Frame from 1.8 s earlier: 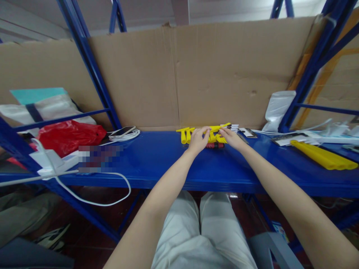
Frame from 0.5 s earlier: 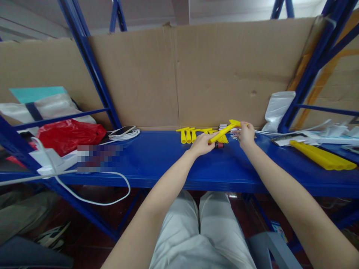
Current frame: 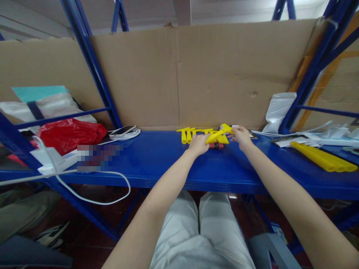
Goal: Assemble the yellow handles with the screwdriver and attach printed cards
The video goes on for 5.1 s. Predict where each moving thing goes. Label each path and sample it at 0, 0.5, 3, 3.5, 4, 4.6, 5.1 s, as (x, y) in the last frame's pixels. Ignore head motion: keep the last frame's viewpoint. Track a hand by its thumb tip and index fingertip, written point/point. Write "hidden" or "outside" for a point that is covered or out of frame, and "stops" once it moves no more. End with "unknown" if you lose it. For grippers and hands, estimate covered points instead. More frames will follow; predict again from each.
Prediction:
yellow scraper handle: (217, 134) (211, 138) (208, 136) (208, 136) (208, 136) (207, 138) (206, 138)
metal scraper blade: hidden hidden hidden (241, 137) (234, 131) (212, 135) (211, 136)
left hand: (207, 143)/(211, 134) (205, 142)/(207, 139) (208, 142)/(204, 139) (208, 142)/(204, 139) (207, 142)/(204, 139) (207, 141)/(205, 138) (207, 141)/(206, 136)
right hand: (231, 130)/(231, 129) (222, 135)/(221, 134) unknown

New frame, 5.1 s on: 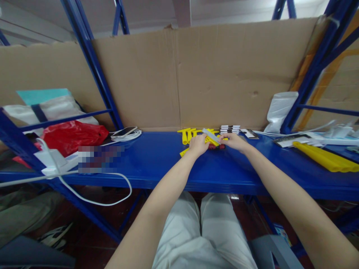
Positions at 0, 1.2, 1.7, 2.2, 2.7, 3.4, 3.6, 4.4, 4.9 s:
yellow scraper handle: (208, 139) (210, 136) (210, 136) (211, 139) (214, 140) (214, 140) (214, 140) (216, 143) (218, 143)
metal scraper blade: (212, 137) (231, 162) (227, 154) (224, 142) (225, 138) (223, 140) (222, 141) (224, 143) (226, 144)
left hand: (208, 142)/(207, 137) (208, 142)/(206, 139) (208, 142)/(206, 139) (210, 143)/(209, 140) (214, 145)/(213, 142) (215, 145)/(215, 140) (214, 145)/(214, 138) (216, 145)/(221, 139) (218, 146)/(224, 140)
right hand: (218, 140)/(219, 143) (225, 165)/(230, 161) (220, 153)/(226, 151) (219, 138)/(226, 139) (220, 133)/(227, 135) (218, 135)/(225, 139) stops

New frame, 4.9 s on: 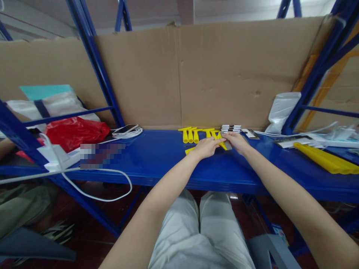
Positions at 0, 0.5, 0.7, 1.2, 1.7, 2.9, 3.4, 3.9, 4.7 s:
metal scraper blade: (227, 143) (221, 141) (220, 140) (220, 140) (221, 140) (221, 140) (221, 141) hidden hidden
yellow clamp plate: hidden (227, 139) (227, 139) (225, 139) (225, 139) (240, 135) (230, 134) (222, 142) (222, 141)
left hand: (218, 145)/(224, 140) (213, 143)/(219, 137) (212, 143)/(218, 137) (213, 143)/(218, 138) (214, 143)/(219, 138) (214, 143)/(219, 138) (214, 144)/(217, 135) (216, 145)/(216, 139) (215, 144)/(218, 140)
right hand: (218, 134)/(224, 138) (234, 137)/(233, 138) (230, 139)/(231, 140) (228, 141)/(228, 143) (227, 140)/(229, 142) (242, 127)/(241, 127) (229, 132)/(228, 131) (217, 134)/(222, 138) (225, 131)/(228, 134)

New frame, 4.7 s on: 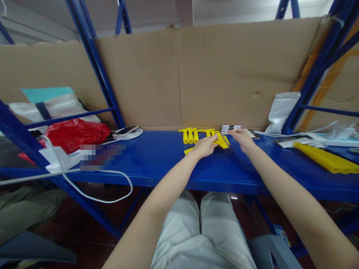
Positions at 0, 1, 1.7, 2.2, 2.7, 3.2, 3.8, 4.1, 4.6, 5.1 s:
yellow clamp plate: (222, 141) (222, 142) (222, 142) (222, 142) (223, 143) (223, 145) (224, 147) (224, 147) (224, 148) (219, 139)
right hand: (225, 131)/(228, 134) (237, 141)/(233, 139) (233, 141)/(233, 142) (232, 143)/(233, 146) (230, 139)/(231, 142) (224, 136)/(226, 138) (216, 138)/(222, 140) (217, 138)/(222, 140) (217, 138)/(222, 138) (217, 138)/(220, 140)

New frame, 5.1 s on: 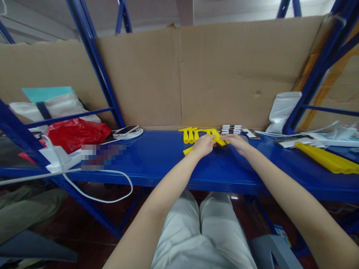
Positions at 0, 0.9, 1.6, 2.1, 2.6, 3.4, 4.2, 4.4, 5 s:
yellow scraper handle: (215, 139) (214, 141) (215, 143) (215, 144) (215, 144) (215, 144) (202, 136) (201, 145) (203, 151)
yellow clamp plate: (219, 139) (218, 140) (220, 142) (220, 143) (220, 143) (219, 143) (208, 120) (205, 124) (211, 134)
left hand: (213, 142)/(216, 137) (210, 144)/(214, 135) (212, 147)/(216, 140) (211, 147)/(216, 140) (211, 147)/(216, 140) (211, 147)/(217, 140) (209, 131)/(211, 128) (209, 134)/(207, 132) (213, 144)/(213, 142)
right hand: (217, 138)/(220, 140) (214, 139)/(218, 143) (239, 139)/(236, 134) (241, 144)/(236, 139) (242, 143)/(237, 139) (240, 142)/(236, 142) (237, 139)/(234, 140) (230, 136)/(228, 138) (219, 138)/(219, 141)

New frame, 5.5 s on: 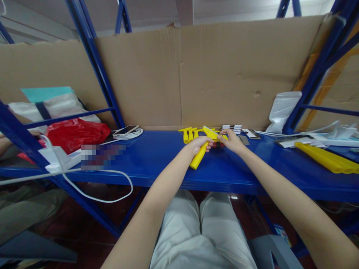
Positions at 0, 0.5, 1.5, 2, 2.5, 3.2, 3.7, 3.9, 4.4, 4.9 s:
yellow clamp plate: (210, 133) (202, 133) (200, 134) stops
red and black screwdriver: (217, 145) (216, 146) (236, 126) stops
left hand: (213, 142)/(212, 140) (207, 138)/(204, 137) (205, 142)/(203, 139) stops
right hand: (219, 136)/(218, 134) (220, 149)/(220, 147) (250, 113)/(249, 120) (249, 114)/(248, 120) (245, 120)/(245, 119) (243, 118)/(247, 123) (245, 114)/(246, 122) (245, 115)/(248, 123) (247, 112)/(246, 122) (246, 114)/(248, 124)

